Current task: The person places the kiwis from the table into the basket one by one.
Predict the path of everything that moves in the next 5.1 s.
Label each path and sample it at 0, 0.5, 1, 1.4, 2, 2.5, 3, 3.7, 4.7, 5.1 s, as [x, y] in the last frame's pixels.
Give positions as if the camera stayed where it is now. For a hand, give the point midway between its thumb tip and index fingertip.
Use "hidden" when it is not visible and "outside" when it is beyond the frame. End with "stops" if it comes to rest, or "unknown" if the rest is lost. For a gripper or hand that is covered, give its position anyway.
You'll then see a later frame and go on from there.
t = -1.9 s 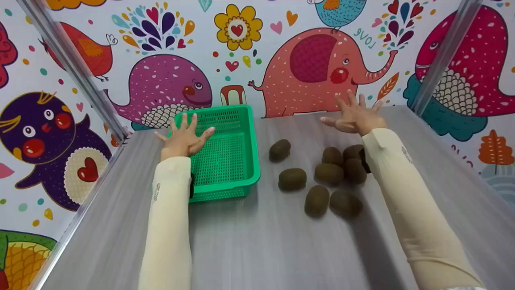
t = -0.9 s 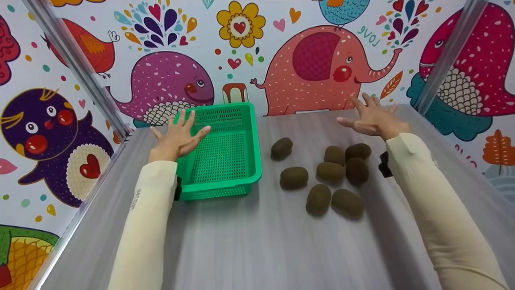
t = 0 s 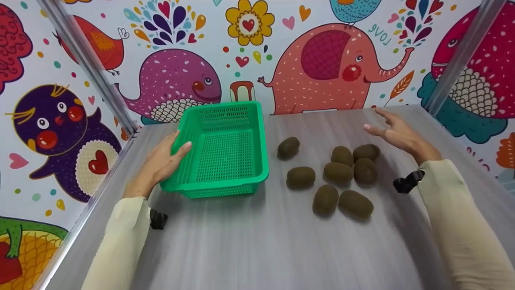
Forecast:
brown kiwi: [366, 152] [366, 152] [366, 152] [366, 152] [366, 152] [368, 153] [371, 144] [361, 122] [325, 111] [305, 111]
left hand: [184, 139] [164, 156] [161, 165] [163, 167] stops
right hand: [369, 120] [379, 132] [380, 141] unknown

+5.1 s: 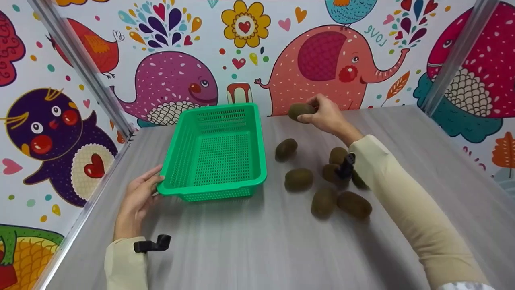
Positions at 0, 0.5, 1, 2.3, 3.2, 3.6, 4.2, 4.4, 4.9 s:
brown kiwi: [302, 113] [279, 116] [258, 118] [232, 131] [204, 140] stops
right hand: [303, 115] [280, 118] [259, 120] [233, 131] [235, 136] [230, 129] [234, 123] [240, 120] [264, 119]

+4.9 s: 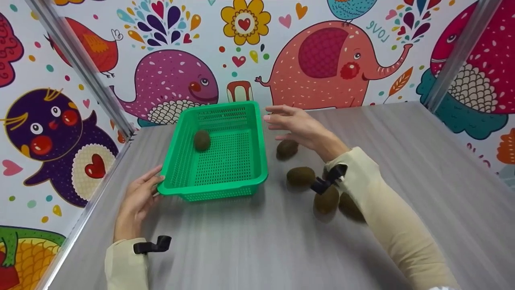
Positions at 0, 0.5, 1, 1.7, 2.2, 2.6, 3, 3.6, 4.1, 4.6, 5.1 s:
brown kiwi: [365, 171] [365, 171] [365, 171] [365, 171] [365, 171] [365, 171] [365, 171] [366, 171] [367, 167] [367, 157] [362, 148]
right hand: [264, 117] [297, 120] [327, 129] [367, 135] [374, 145] [373, 152] [365, 159] [363, 167] [364, 165] [367, 154] [363, 145]

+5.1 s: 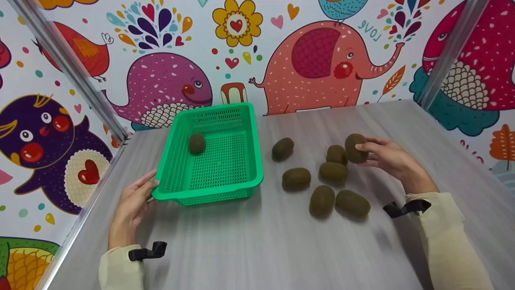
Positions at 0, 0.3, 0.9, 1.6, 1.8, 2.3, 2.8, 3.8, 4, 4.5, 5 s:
brown kiwi: [356, 148] [352, 145] [342, 132] [323, 124] [317, 122] [300, 120] [283, 121] [250, 125] [243, 126] [227, 130] [220, 138]
right hand: [358, 145] [355, 140] [343, 128] [322, 120] [317, 118] [302, 116] [286, 117] [252, 122] [245, 124] [231, 128] [228, 136]

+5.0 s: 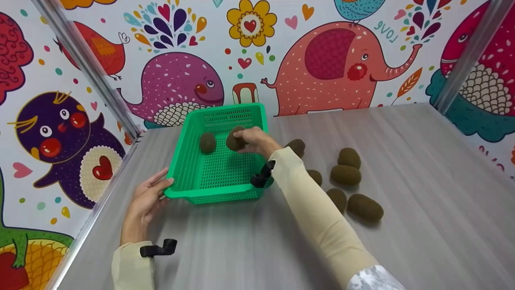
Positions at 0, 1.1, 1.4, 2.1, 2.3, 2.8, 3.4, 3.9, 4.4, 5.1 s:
right hand: [239, 136] [242, 139] [240, 134] [253, 129] [261, 129] [283, 134] [320, 131] [340, 129] [352, 128] [352, 141]

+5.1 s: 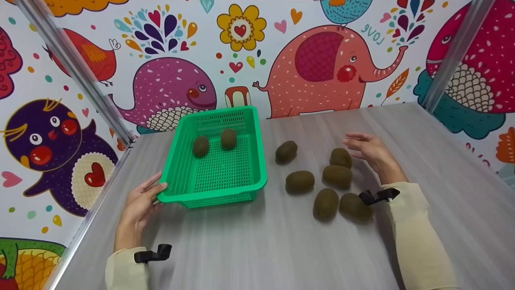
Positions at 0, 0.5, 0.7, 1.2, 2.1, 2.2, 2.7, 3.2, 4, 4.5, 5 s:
brown kiwi: [340, 159] [340, 159] [341, 158] [341, 158] [342, 152] [342, 151] [340, 143] [332, 139] [313, 139] [294, 134] [277, 134]
right hand: [343, 141] [340, 150] [341, 153] [342, 159] [344, 154] [344, 152] [343, 143] [335, 138] [316, 139] [297, 133] [278, 131]

